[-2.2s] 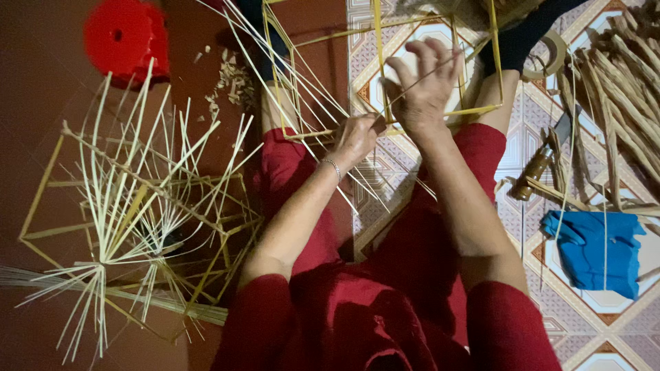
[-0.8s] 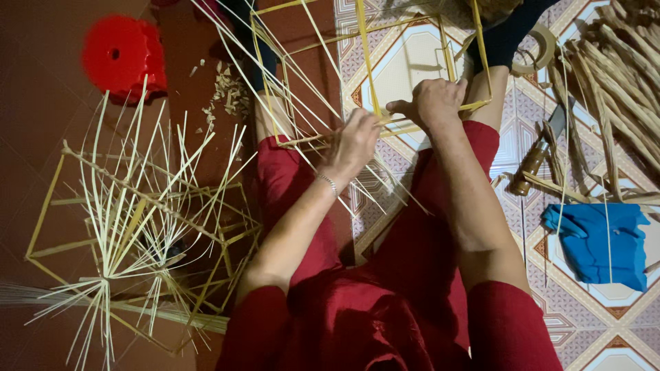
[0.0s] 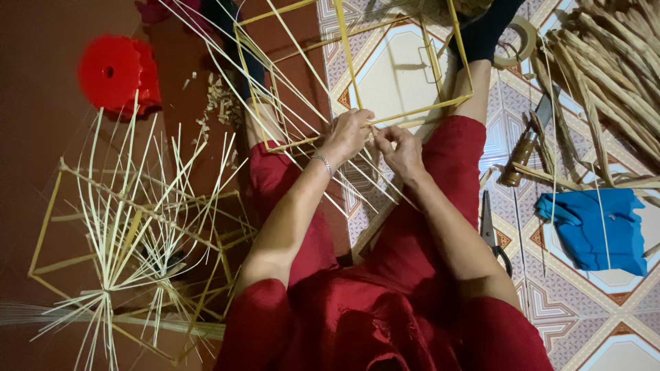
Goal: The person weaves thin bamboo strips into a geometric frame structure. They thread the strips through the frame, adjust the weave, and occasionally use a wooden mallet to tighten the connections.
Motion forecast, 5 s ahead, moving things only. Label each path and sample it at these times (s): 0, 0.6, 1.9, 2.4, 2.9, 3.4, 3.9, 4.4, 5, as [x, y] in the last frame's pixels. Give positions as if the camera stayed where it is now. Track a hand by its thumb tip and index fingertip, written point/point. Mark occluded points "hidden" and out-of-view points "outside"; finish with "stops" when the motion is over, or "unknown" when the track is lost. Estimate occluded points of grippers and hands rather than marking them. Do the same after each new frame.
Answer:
long thin bamboo strip: [554, 160] [554, 160] [554, 160] [554, 160] [545, 151] [538, 144] [441, 150] [213, 42] [205, 48]
short tan binding fibre: [375, 134] [396, 147] [384, 130] [382, 126] hidden hidden hidden [385, 132] [385, 132]
left hand: [367, 128]/[374, 121] [365, 129]/[368, 121] [364, 128]/[373, 111] [368, 127]/[375, 120] [368, 131]/[363, 134] [375, 131]/[372, 124] [416, 178]/[421, 168] [268, 68]/[280, 68] [308, 87]/[316, 79]
right hand: [378, 137]/[383, 135] [394, 133]/[388, 131] [390, 138]/[396, 143] [418, 89]/[387, 110] [521, 178]/[534, 178] [518, 203]/[522, 201] [440, 202]/[438, 196] [382, 135]/[383, 121] [415, 125]/[410, 115]

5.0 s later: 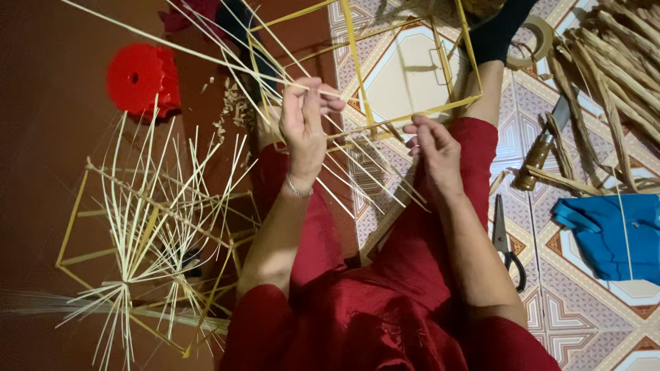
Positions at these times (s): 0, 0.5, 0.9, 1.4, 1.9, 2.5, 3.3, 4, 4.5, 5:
long thin bamboo strip: [211, 59] [187, 119] [238, 126] [278, 144] [271, 131] [242, 188] [246, 188] [244, 205] [242, 216] [402, 269]
left hand: [313, 93]/[320, 85] [281, 120]/[290, 113] [239, 119]/[241, 113] [197, 127]/[188, 119] [328, 166]/[333, 164] [400, 154]/[395, 152] [403, 162]/[401, 159] [378, 351]/[376, 355] outside [341, 287]/[334, 260]
right hand: [421, 128]/[416, 119] [455, 129]/[446, 121] [496, 125]/[492, 132] [546, 136]/[537, 124] [469, 107]/[469, 107] [423, 154]/[420, 151] [425, 160]/[421, 160] [419, 358]/[440, 364] outside [534, 187]/[535, 186]

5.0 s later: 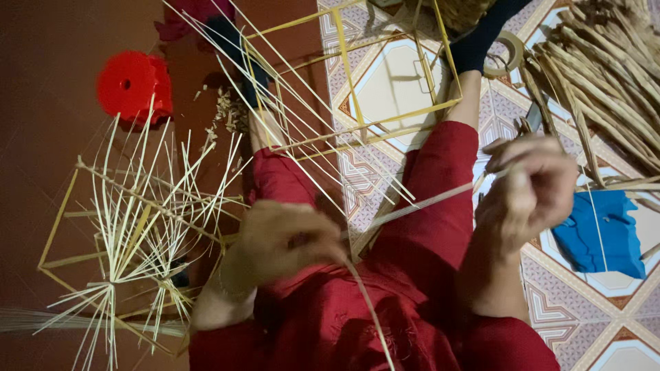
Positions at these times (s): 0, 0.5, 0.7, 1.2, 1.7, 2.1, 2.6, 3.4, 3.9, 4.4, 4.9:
long thin bamboo strip: [397, 214] [357, 142] [351, 148] [408, 173] [301, 87] [278, 77] [298, 73] [363, 58] [358, 56] [363, 60] [361, 61]
split-off bamboo sliver: [372, 312] [384, 288] [360, 268] [426, 45] hidden hidden hidden hidden hidden hidden hidden
short tan binding fibre: hidden hidden hidden hidden hidden hidden hidden [381, 132] [380, 113] [385, 101] [374, 132]
left hand: [338, 265]/[331, 241] [343, 183]/[347, 179] [325, 167]/[330, 166] [310, 101]/[316, 89] [400, 119]/[410, 115] [366, 115]/[371, 102] [333, 110]/[333, 112] [372, 96]/[365, 100] [376, 108]/[368, 111] [377, 117]/[370, 108] [374, 122]/[374, 119]
right hand: [517, 169]/[518, 170] [534, 118]/[533, 122] [529, 133]/[529, 136] [612, 191]/[596, 190] [579, 232]/[597, 231] [446, 184]/[443, 172] [383, 169]/[379, 154] [386, 144]/[387, 137] [385, 103]/[386, 101] [390, 99]/[392, 86] [375, 133]/[375, 130]

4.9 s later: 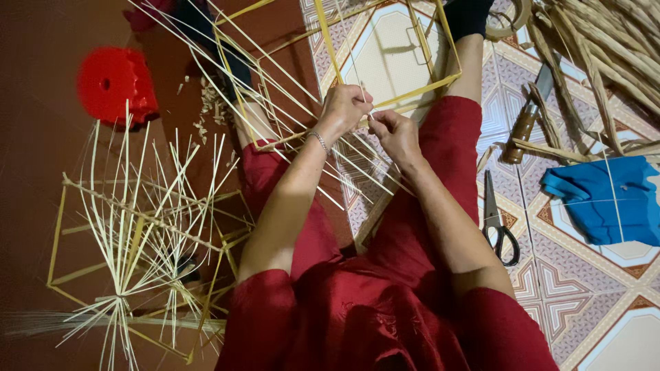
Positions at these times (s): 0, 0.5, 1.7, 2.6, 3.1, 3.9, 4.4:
yellow box-shaped frame with bamboo strips: [335, 57] [337, 57] [332, 53] [328, 48] [327, 53] [323, 56] [318, 48]
long thin bamboo strip: [348, 41] [345, 41] [342, 40] [351, 34] [344, 37] [286, 2] outside
short tan binding fibre: [369, 120] [372, 123] [371, 113] [384, 102] [377, 107] hidden hidden
left hand: [369, 108]/[368, 104] [371, 106]/[370, 107] [367, 116]/[374, 90] [369, 107]/[374, 108] [369, 114]/[372, 107] [364, 111]/[368, 111] [361, 110]/[361, 110]
right hand: [371, 121]/[371, 117] [370, 127]/[382, 123] [381, 129]/[378, 110] [396, 83]/[402, 83] [382, 103]/[389, 105] [380, 104]/[382, 101] [515, 133]/[519, 125]

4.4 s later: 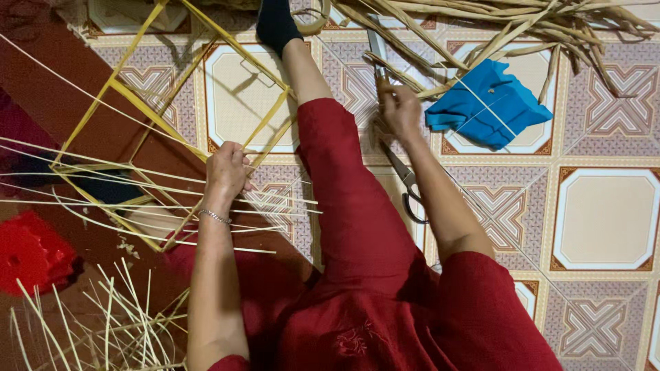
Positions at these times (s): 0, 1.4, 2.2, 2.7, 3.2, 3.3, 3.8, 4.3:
yellow box-shaped frame with bamboo strips: [165, 126] [179, 114] [191, 124] [179, 120] [181, 119] [182, 121] [192, 114] [192, 122]
long thin bamboo strip: [93, 98] [77, 81] [152, 113] [90, 91] [107, 99] [98, 96] [149, 100] [158, 116]
thin pale bamboo strip: [480, 100] [480, 100] [480, 100] [480, 100] [480, 100] [485, 91] [361, 96] [211, 103]
long dried tan fibre strand: hidden [457, 46] [417, 80] [421, 137] [421, 144] stops
thin tan fibre piece: hidden [382, 89] [300, 110] [355, 157] [396, 190] [396, 190] hidden hidden
left hand: [241, 152]/[244, 150] [248, 145]/[248, 139] [262, 143]/[263, 138] [253, 146]/[253, 143] [254, 145]/[254, 142] [254, 147]/[254, 144] [262, 137]/[259, 135] [262, 139]/[263, 136]
right hand: [387, 95]/[386, 87] [450, 91]/[442, 88] [343, 129]/[343, 113] [393, 179]/[391, 184] [494, 101]/[498, 88] [497, 103]/[500, 93] [411, 141]/[406, 138] [274, 142]/[273, 135]

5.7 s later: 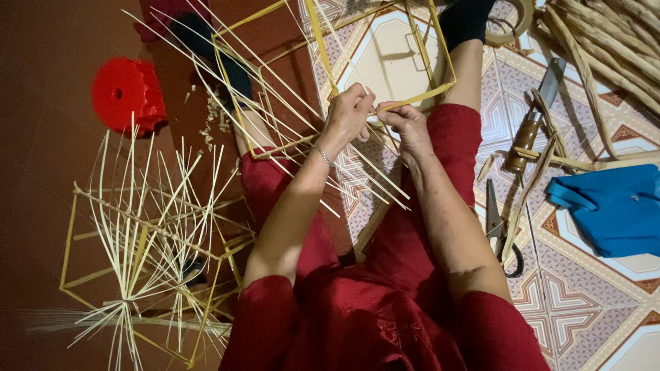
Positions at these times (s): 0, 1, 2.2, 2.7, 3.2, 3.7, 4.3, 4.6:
yellow box-shaped frame with bamboo strips: [330, 64] [331, 63] [315, 60] [307, 60] [309, 71] [313, 73] [316, 55] [312, 57]
long thin bamboo strip: [307, 46] hidden [275, 42] [276, 59] [288, 72] [290, 73] [287, 57] [282, 57]
thin pale bamboo strip: [342, 49] [311, 50] [306, 49] [306, 66] [313, 77] [316, 81] [311, 64] [307, 62]
long dried tan fibre strand: [526, 191] [526, 191] outside outside outside stops
small pale fibre scrap: hidden hidden hidden hidden hidden [504, 282] [572, 171] hidden
left hand: [371, 97]/[370, 102] [375, 107]/[368, 104] [360, 107]/[358, 99] [348, 100]/[348, 94] [344, 99]/[343, 95] [349, 103]/[346, 96] stops
right hand: [382, 116]/[383, 107] [383, 111]/[383, 104] [652, 217]/[648, 219] [650, 272]/outside [480, 259]/[487, 256] [519, 305]/[513, 292] [552, 222]/[556, 212] [520, 199]/[525, 188]

